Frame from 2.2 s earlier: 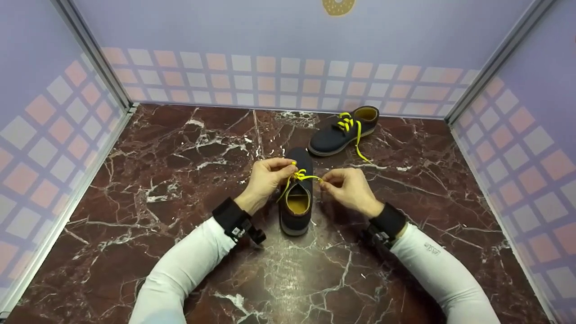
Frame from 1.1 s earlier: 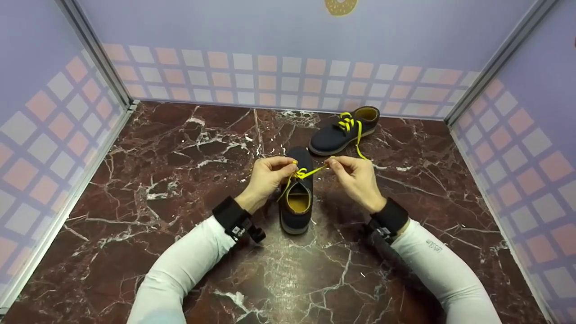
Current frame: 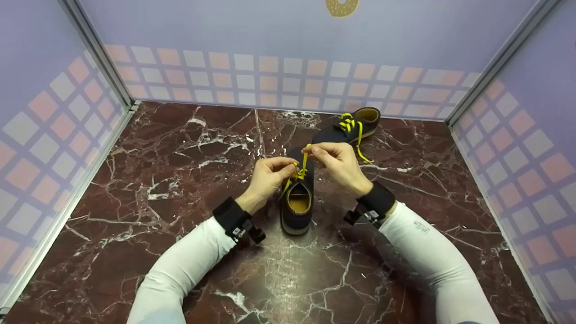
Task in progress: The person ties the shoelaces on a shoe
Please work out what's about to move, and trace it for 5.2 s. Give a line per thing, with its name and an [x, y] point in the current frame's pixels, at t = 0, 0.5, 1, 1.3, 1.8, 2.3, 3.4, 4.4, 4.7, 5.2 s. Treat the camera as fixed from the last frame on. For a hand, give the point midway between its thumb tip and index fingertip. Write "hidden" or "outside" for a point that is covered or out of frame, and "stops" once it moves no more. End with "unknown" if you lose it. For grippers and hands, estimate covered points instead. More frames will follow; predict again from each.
yellow shoelace: [301, 173] [299, 173] [297, 175] [295, 178] [294, 182] [296, 176] stops
left hand: [294, 162] [294, 163] [294, 166] [294, 165] [295, 167] [295, 165] [295, 162] [285, 174] [280, 177] [279, 170]
right hand: [305, 147] [296, 145] [284, 145] [278, 147] [280, 160] [292, 158] [297, 164] stops

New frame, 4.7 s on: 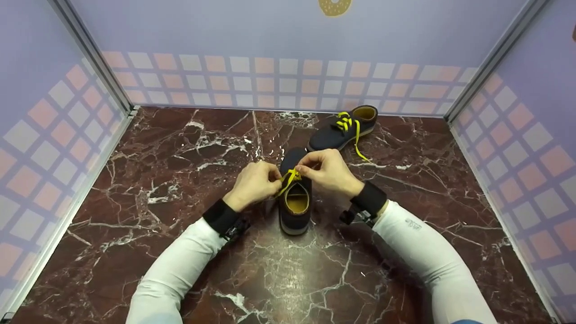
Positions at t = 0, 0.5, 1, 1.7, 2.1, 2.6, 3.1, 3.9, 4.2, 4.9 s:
yellow shoelace: [292, 176] [292, 175] [292, 175] [292, 175] [296, 178] [309, 183] [315, 183] [302, 182] [297, 176] [296, 174]
left hand: [277, 178] [276, 171] [277, 166] [285, 172] [294, 176] [307, 176] [311, 174] [306, 181] [287, 166] [295, 168]

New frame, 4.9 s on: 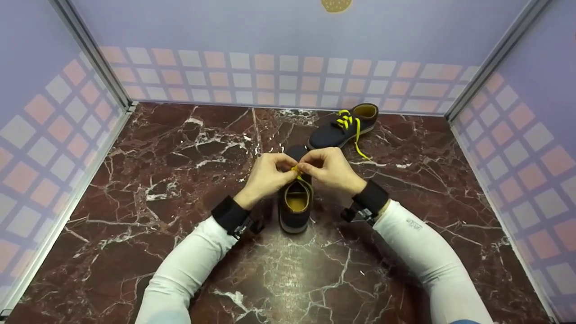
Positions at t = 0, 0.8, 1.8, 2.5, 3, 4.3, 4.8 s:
right hand: [295, 164] [295, 161] [298, 175] [293, 164] [294, 169] [299, 173] [301, 167]

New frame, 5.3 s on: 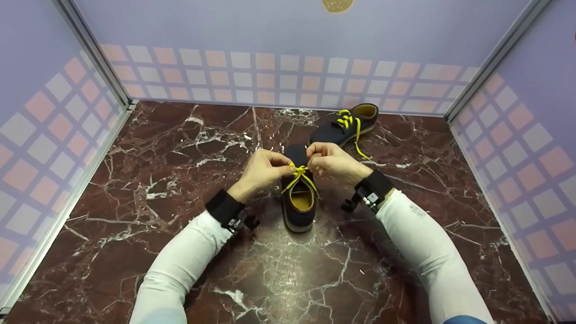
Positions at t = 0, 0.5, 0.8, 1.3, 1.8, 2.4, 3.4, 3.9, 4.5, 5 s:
dark navy shoe with yellow laces: [298, 188] [298, 188] [298, 188] [298, 188] [298, 188] [299, 185] [296, 180] [292, 172] [286, 160] [282, 149]
yellow shoelace: [300, 172] [301, 170] [299, 171] [297, 174] [296, 174] [299, 171] [296, 165] [291, 157] [285, 146] [281, 135]
left hand: [290, 165] [291, 168] [287, 167] [282, 170] [282, 170] [277, 167] [278, 164] [275, 155] [271, 142] [263, 129]
right hand: [306, 159] [310, 156] [311, 156] [314, 162] [315, 162] [317, 167] [303, 161] [306, 157] [293, 144] [285, 135]

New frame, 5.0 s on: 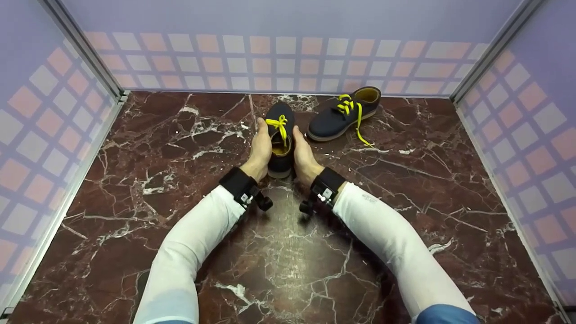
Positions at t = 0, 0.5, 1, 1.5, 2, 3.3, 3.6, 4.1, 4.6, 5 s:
left hand: [260, 118] [259, 112] [259, 112] [256, 109] [258, 105] [315, 154] [317, 159] [319, 164] stops
right hand: [283, 124] [287, 121] [287, 119] [287, 119] [297, 108] [336, 108] [341, 107] [348, 105] stops

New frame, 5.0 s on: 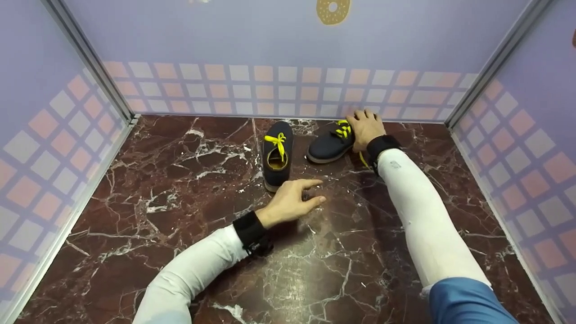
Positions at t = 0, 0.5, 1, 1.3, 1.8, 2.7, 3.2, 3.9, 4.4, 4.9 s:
dark navy shoe with yellow laces: [342, 140] [343, 140] [343, 143] [344, 144] [341, 148] [329, 160] [326, 165] [323, 182] [323, 189] [324, 194]
left hand: [320, 187] [321, 187] [323, 187] [325, 187] [325, 176] [324, 160] [322, 165] [320, 182] [321, 191] [320, 194]
right hand: [348, 131] [351, 133] [353, 137] [353, 141] [349, 153] [329, 159] [330, 166] [332, 177] [332, 180] [332, 183]

